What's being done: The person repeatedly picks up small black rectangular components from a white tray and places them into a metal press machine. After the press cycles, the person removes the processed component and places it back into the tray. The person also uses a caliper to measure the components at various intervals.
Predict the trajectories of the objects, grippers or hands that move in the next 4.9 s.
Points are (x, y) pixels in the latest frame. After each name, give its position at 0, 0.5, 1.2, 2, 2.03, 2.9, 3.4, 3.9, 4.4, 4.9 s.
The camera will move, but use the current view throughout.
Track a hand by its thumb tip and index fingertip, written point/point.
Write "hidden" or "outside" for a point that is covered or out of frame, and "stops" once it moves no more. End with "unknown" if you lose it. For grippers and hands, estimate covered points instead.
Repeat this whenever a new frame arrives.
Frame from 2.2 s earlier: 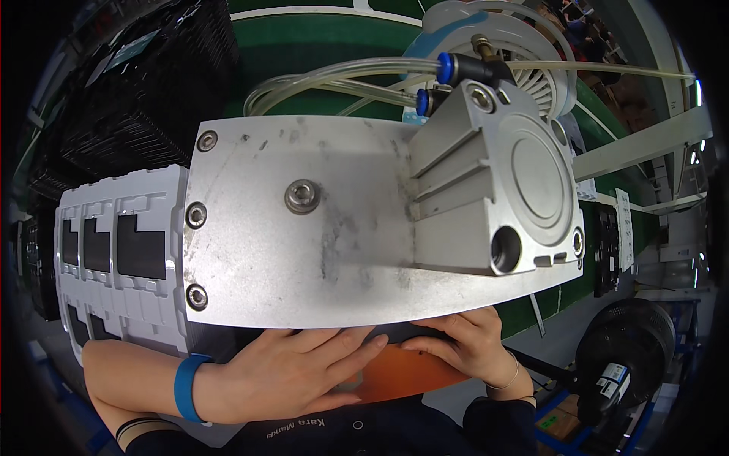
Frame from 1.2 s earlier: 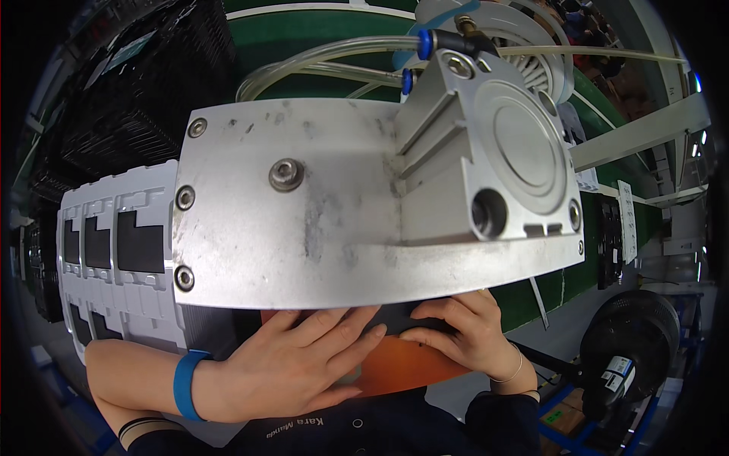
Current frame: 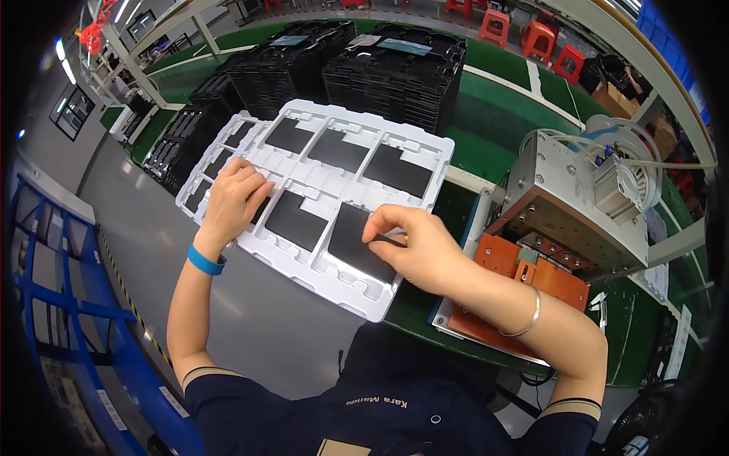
black L-shaped flat component: (257, 209) (258, 209) (378, 261) (520, 314) (520, 313) (516, 324) (518, 314) (515, 316) (509, 328) (520, 310)
left hand: (273, 187)/(260, 189) (274, 188)/(262, 188) (517, 310)/(493, 300) (476, 361)/(519, 323) (476, 361)/(518, 323) (475, 362)/(515, 329) (484, 371)/(519, 319) (484, 361)/(519, 313) (481, 360)/(518, 315) (497, 348)/(533, 308)
right hand: (375, 249)/(374, 240) (371, 300)/(364, 264) (584, 318)/(591, 310) (532, 320)/(538, 301) (532, 315)/(538, 296) (535, 306)/(534, 283) (528, 333)/(542, 309) (530, 326)/(544, 304) (528, 328)/(542, 307) (539, 320)/(549, 299)

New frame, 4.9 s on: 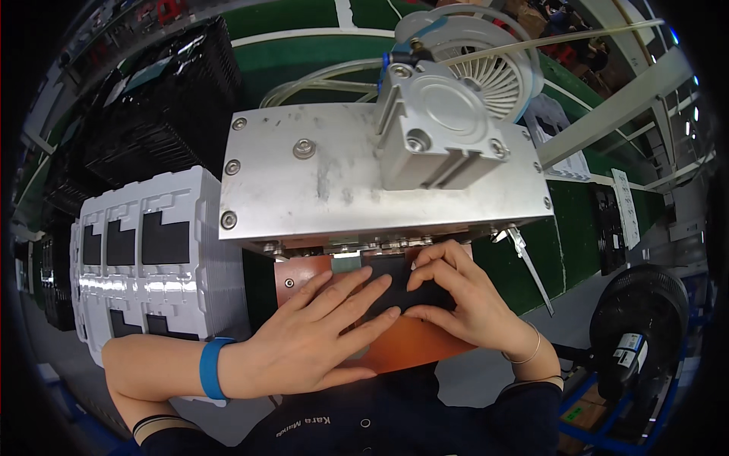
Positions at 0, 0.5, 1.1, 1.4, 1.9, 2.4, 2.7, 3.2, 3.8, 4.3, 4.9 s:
black L-shaped flat component: (167, 329) (167, 329) (167, 329) (167, 329) (175, 345) (112, 329) (65, 262) (96, 245) (93, 256) hidden hidden
black L-shaped flat component: (401, 286) (345, 291) (109, 313) (109, 313) (95, 316) (78, 348) (80, 348) (119, 309) (120, 316) (74, 355) (74, 355)
white plastic six-slot tray: (137, 283) (137, 283) (137, 283) (141, 275) (139, 268) (86, 278) (59, 291) (100, 264) (101, 270) (83, 285) (83, 285)
black L-shaped flat component: hidden hidden hidden hidden hidden (155, 254) (155, 254) (155, 254) (155, 254) (155, 254) (147, 241)
black L-shaped flat component: hidden hidden hidden hidden hidden hidden (77, 283) (77, 283) (77, 283) (77, 283) (82, 254)
left hand: (370, 371)/(393, 311) (282, 335)/(284, 311) (88, 310)/(82, 307) (88, 282)/(92, 285) (72, 247)/(85, 255) (41, 297)/(50, 293) (55, 342)/(60, 334) (90, 318)/(93, 324) (99, 325)/(102, 328) (93, 234)/(89, 227) (90, 194)/(91, 216)
right hand: (417, 308)/(415, 285) (372, 344)/(380, 304) outside outside outside outside outside (310, 436)/(298, 430) (287, 385)/(270, 376) (196, 242)/(198, 207) (168, 238)/(160, 210)

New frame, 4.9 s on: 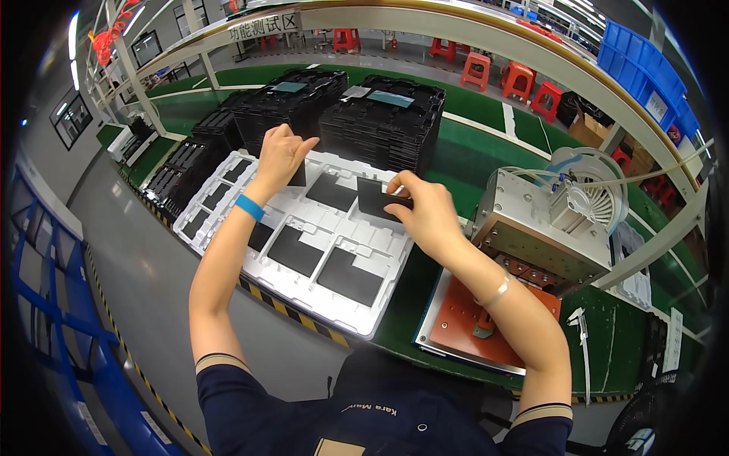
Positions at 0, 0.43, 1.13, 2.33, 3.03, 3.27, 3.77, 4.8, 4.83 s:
black L-shaped flat component: (382, 199) (529, 321) (506, 326) (507, 312) (503, 333) (503, 334) (503, 335) (532, 322) (532, 323)
black L-shaped flat component: (294, 171) (308, 188) (333, 219) stops
left hand: (316, 143)/(299, 157) (381, 198)/(364, 195) (455, 381)/(497, 341) (464, 374)/(498, 329) (459, 379)/(490, 337) (456, 379)/(488, 339) (457, 379)/(490, 338) (492, 321)/(493, 311) (494, 320)/(494, 310)
right hand: (388, 209)/(396, 190) (530, 332)/(533, 313) (511, 321)/(509, 300) (508, 336)/(518, 313) (505, 343)/(516, 318) (506, 343)/(517, 319) (504, 346)/(518, 320) (536, 330)/(552, 318) (535, 330)/(552, 318)

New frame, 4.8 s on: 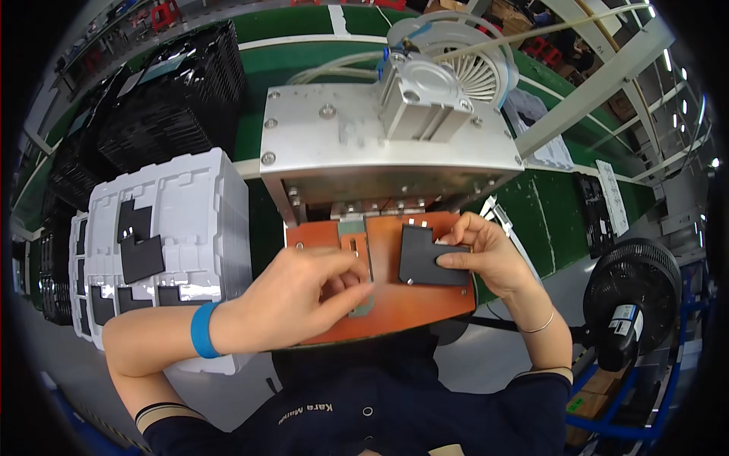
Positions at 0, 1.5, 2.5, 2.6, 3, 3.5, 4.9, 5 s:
black L-shaped flat component: (431, 259) (175, 278) (166, 297) (155, 305) (67, 278) (90, 282) (103, 228) (103, 228)
black L-shaped flat component: (142, 259) (142, 259) (142, 259) (142, 259) (142, 259) (142, 259) (422, 263) (415, 270)
left hand: (368, 290)/(365, 273) (154, 299)/(153, 294) (141, 319)/(141, 309) (127, 324)/(127, 309) (58, 303)/(59, 288) (72, 292)/(72, 277) (121, 273)/(107, 218) (229, 316)/(222, 252)
right hand: (439, 264)/(456, 242) (407, 283)/(406, 281) (444, 210)/(443, 202) (444, 211)/(441, 202) (447, 255)/(443, 241) (445, 227)/(445, 208) (434, 265)/(430, 244) (423, 267)/(423, 253)

